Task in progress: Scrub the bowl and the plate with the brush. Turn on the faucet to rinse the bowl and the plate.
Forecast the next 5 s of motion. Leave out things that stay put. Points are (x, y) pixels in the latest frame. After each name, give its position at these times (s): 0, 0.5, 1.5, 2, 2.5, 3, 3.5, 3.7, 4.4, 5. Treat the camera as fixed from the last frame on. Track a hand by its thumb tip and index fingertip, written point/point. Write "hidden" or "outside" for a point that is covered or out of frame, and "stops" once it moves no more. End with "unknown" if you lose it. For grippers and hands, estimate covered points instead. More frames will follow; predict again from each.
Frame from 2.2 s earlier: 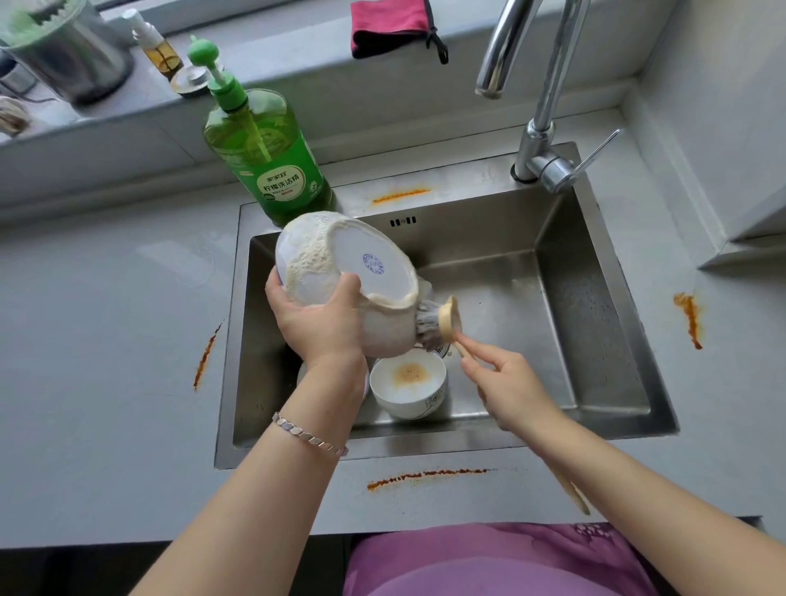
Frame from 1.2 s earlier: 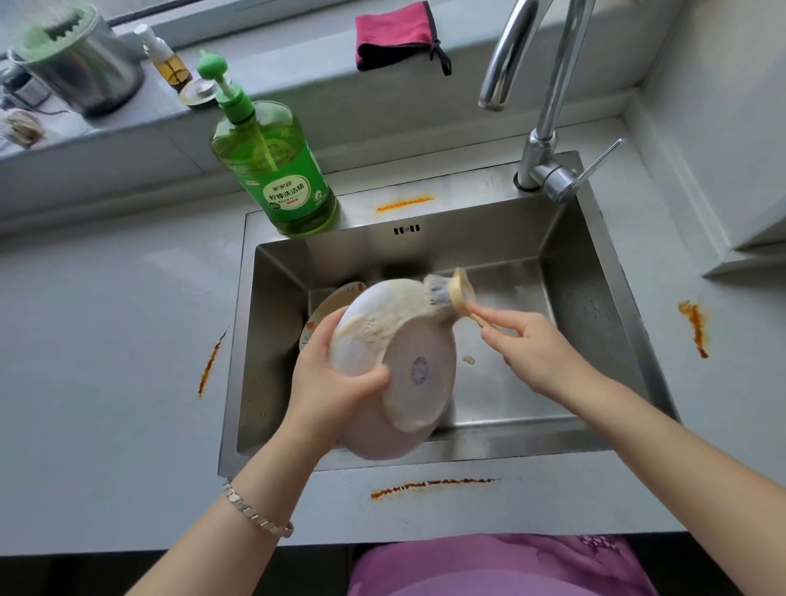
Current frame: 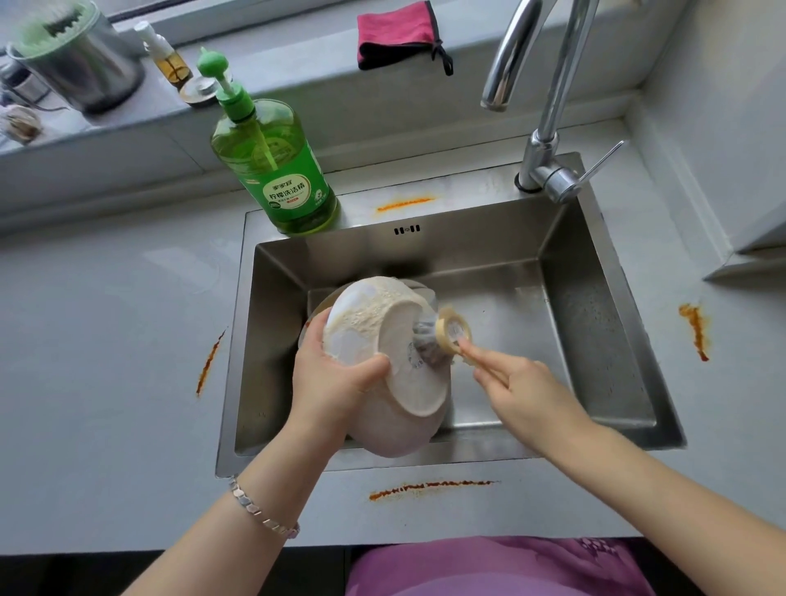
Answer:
white plate with orange flowers: (388, 365) (397, 355) (442, 266) (451, 267) (445, 271) (414, 291) (379, 317) (377, 319) (379, 314) (371, 313)
dish brush with wooden handle: (450, 334) (431, 314) (579, 128) (586, 142) (586, 147) (538, 190) (465, 220) (474, 213) (459, 220) (454, 219)
chrome faucet lever: (598, 166) (598, 166) (598, 166) (593, 168) (587, 180) (595, 174) stops
left hand: (390, 353)/(351, 301) (401, 345)/(369, 292) (440, 255)/(419, 211) (447, 255)/(429, 214) (444, 258)/(423, 219) (417, 278)/(391, 238) (382, 303)/(357, 262) (379, 305)/(352, 263) (381, 300)/(357, 261) (376, 302)/(351, 261)
right hand: (469, 364)/(448, 330) (460, 352)/(435, 319) (602, 149)/(595, 129) (602, 160)/(596, 154) (602, 169)/(599, 158) (542, 224)/(544, 186) (462, 253)/(467, 208) (459, 238)/(467, 195) (429, 218)/(450, 226) (419, 255)/(428, 208)

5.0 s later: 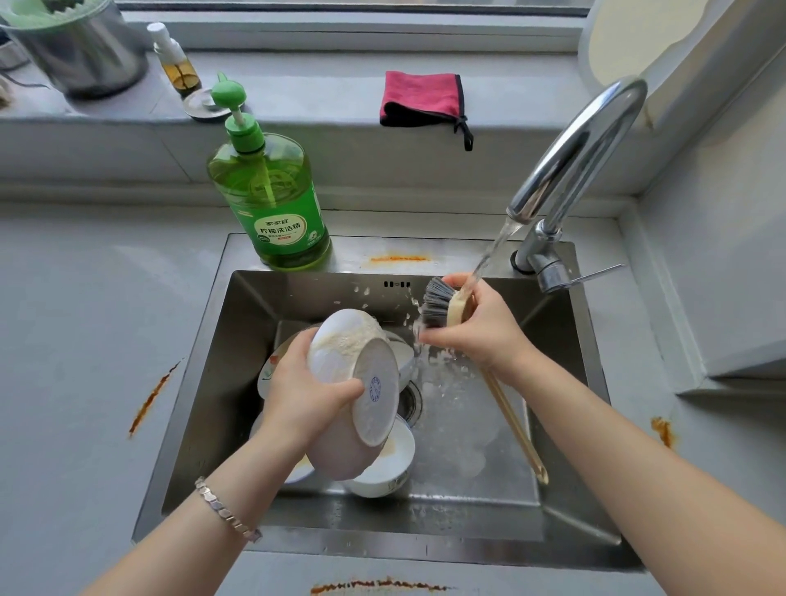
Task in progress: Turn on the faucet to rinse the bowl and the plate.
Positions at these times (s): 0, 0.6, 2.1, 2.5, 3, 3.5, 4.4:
white plate with orange flowers: (352, 392) (343, 400) (420, 435) (426, 423) (438, 375) (451, 362) (430, 384)
dish brush with wooden handle: (458, 312) (455, 306) (575, 375) (638, 349) (647, 380) stops
left hand: (359, 379)/(340, 330) (350, 385)/(330, 336) (430, 420)/(412, 364) (434, 409)/(415, 352) (424, 380)/(397, 328) (412, 365)/(393, 349) (416, 379)/(409, 326)
right hand: (414, 338)/(431, 289) (424, 311)/(437, 304) (563, 374)/(579, 355) (628, 351)/(643, 348) (489, 366)/(481, 361) (491, 344)/(502, 325) (425, 344)/(434, 292)

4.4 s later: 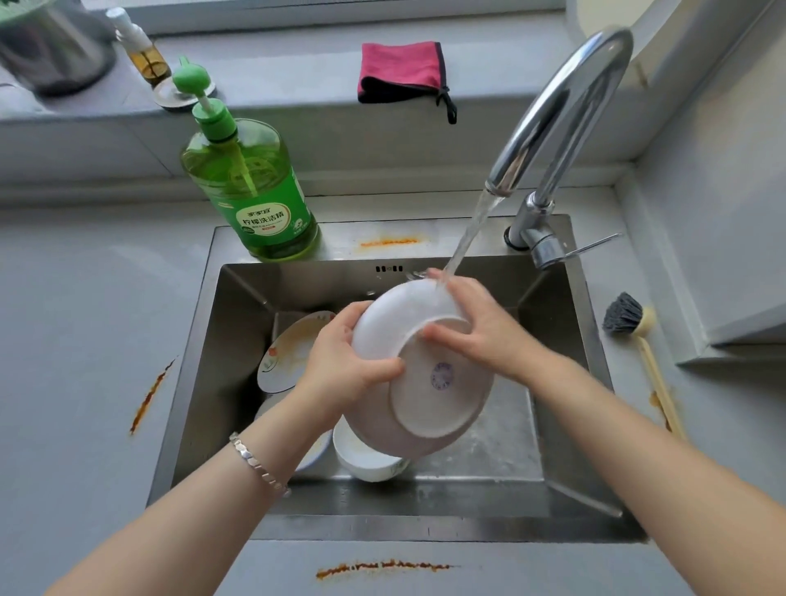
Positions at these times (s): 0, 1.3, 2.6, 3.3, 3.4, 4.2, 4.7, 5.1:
white plate with orange flowers: (420, 369) (442, 346) (326, 384) (431, 355) (427, 342) (462, 372) (535, 422) (486, 386)
left hand: (404, 365)/(395, 311) (361, 317)/(382, 311) (285, 345)/(306, 297) (361, 350)/(366, 340) (355, 347)/(359, 333) (363, 391)/(367, 382) (371, 418)/(379, 410) (371, 402)/(377, 395)
right hand: (413, 328)/(422, 274) (506, 319)/(498, 292) (467, 368)/(456, 358) (504, 329)/(481, 304) (499, 316)/(479, 283) (519, 358)/(494, 311) (558, 394)/(551, 353) (516, 414)/(530, 397)

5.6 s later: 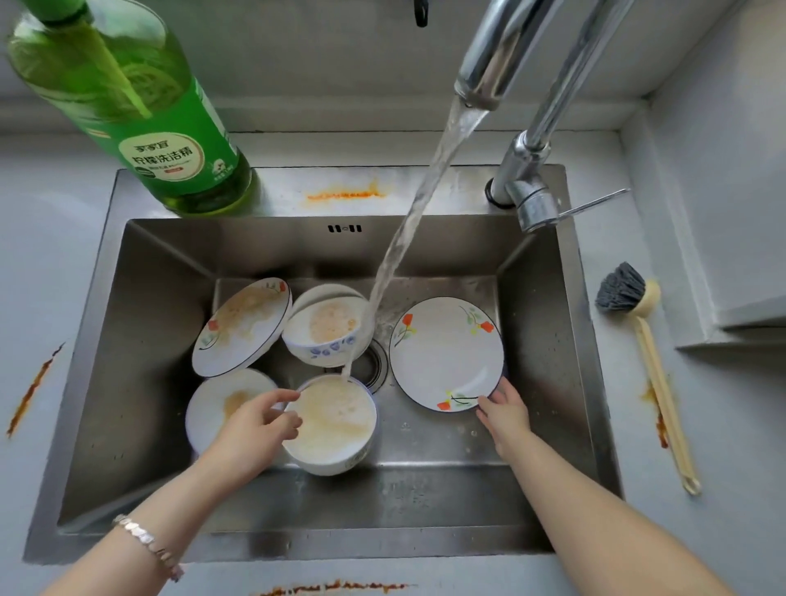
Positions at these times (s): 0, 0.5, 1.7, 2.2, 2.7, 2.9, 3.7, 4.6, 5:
white plate with orange flowers: (447, 354) outside stops
white plate with orange flowers: (242, 327) (237, 326) (316, 357) (379, 357) (330, 360) (335, 380) (352, 327) (234, 364) (334, 337)
left hand: (292, 417)/(303, 399) (211, 364)/(213, 374) (200, 425)/(190, 362) (261, 367)/(287, 351) (209, 379)/(239, 366) (221, 403)/(260, 406) (237, 334)/(267, 324) (127, 376)/(129, 351) (204, 282)/(220, 266)
right hand: (478, 400)/(489, 376) (360, 401)/(357, 386) (378, 389)/(370, 358) (458, 371)/(433, 333) (319, 355)/(330, 337) (388, 345)/(385, 309) (420, 339)/(383, 311) (229, 500)/(226, 435) (345, 345)/(341, 347)

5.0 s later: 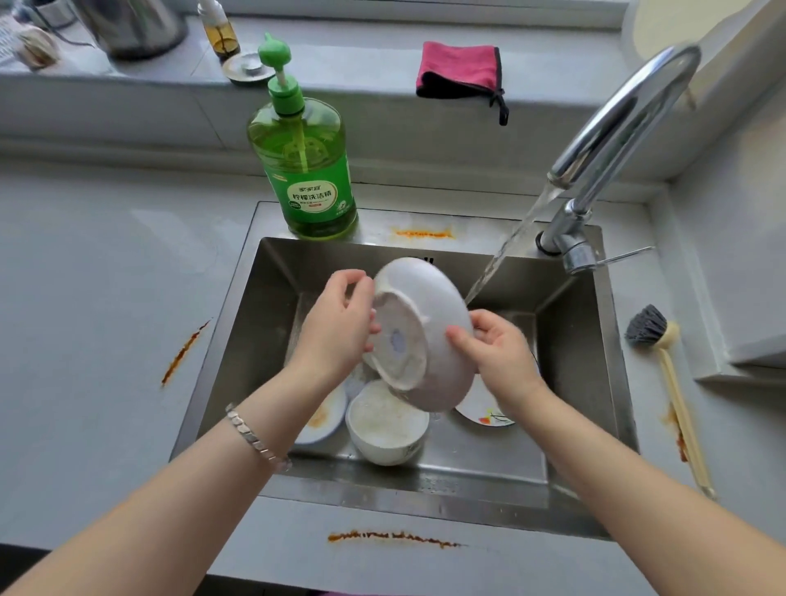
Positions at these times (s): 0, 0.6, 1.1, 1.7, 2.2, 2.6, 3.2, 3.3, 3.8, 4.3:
white plate with orange flowers: (421, 333) (465, 337) (459, 331) (499, 344) (414, 339) (419, 360) (468, 332) (470, 343) (535, 411) (500, 372)
left hand: (365, 275)/(366, 268) (460, 273)/(454, 242) (396, 296)/(401, 304) (462, 325)/(449, 300) (371, 288)/(370, 320) (371, 373)/(374, 326) (403, 353)/(412, 334) (392, 360)/(394, 347) (381, 383)/(381, 365) (381, 394)/(380, 380)
right hand: (443, 329)/(445, 328) (494, 321)/(493, 318) (528, 308)/(508, 304) (541, 343)/(549, 330) (441, 356)/(446, 317) (484, 355)/(485, 343) (532, 316)/(519, 296) (521, 318)/(515, 291) (558, 372)/(552, 349) (537, 397)/(540, 382)

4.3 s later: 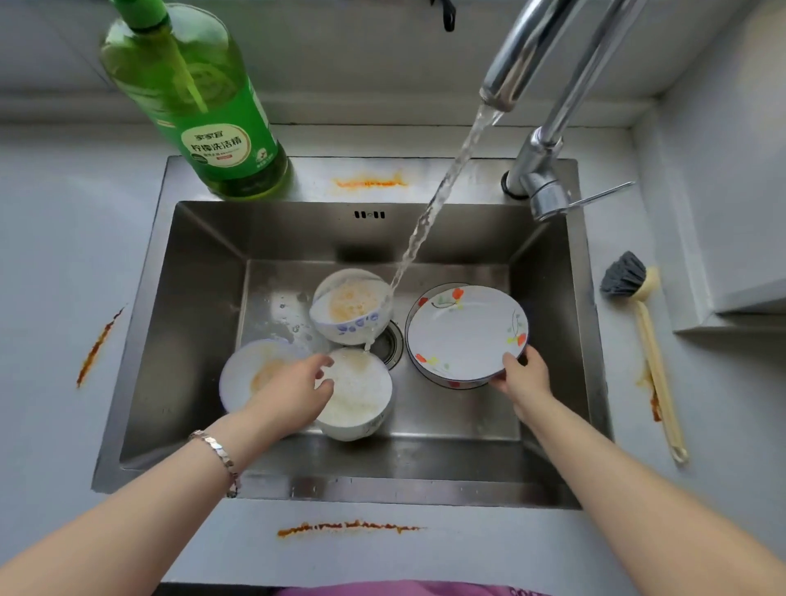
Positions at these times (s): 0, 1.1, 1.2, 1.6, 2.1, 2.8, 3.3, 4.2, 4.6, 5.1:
white bowl with blue pattern: (351, 310) (349, 298) (347, 298) (316, 292) (235, 373) (199, 385) (306, 303) (300, 310) (207, 295) (308, 304)
left hand: (330, 374)/(331, 357) (339, 311)/(335, 332) (345, 320)/(341, 332) (308, 336)/(292, 323) (234, 402)/(233, 362) (241, 357)/(214, 309) (290, 294)/(284, 244) (290, 297)/(288, 259) (270, 315)/(234, 245) (292, 295)/(279, 255)
right hand: (505, 359)/(509, 342) (479, 366)/(469, 351) (468, 359)/(456, 347) (439, 352)/(428, 342) (410, 371)/(395, 359) (415, 387)/(398, 364) (401, 384)/(335, 354) (360, 361)/(347, 342) (397, 358)/(394, 341) (294, 332)/(264, 313)

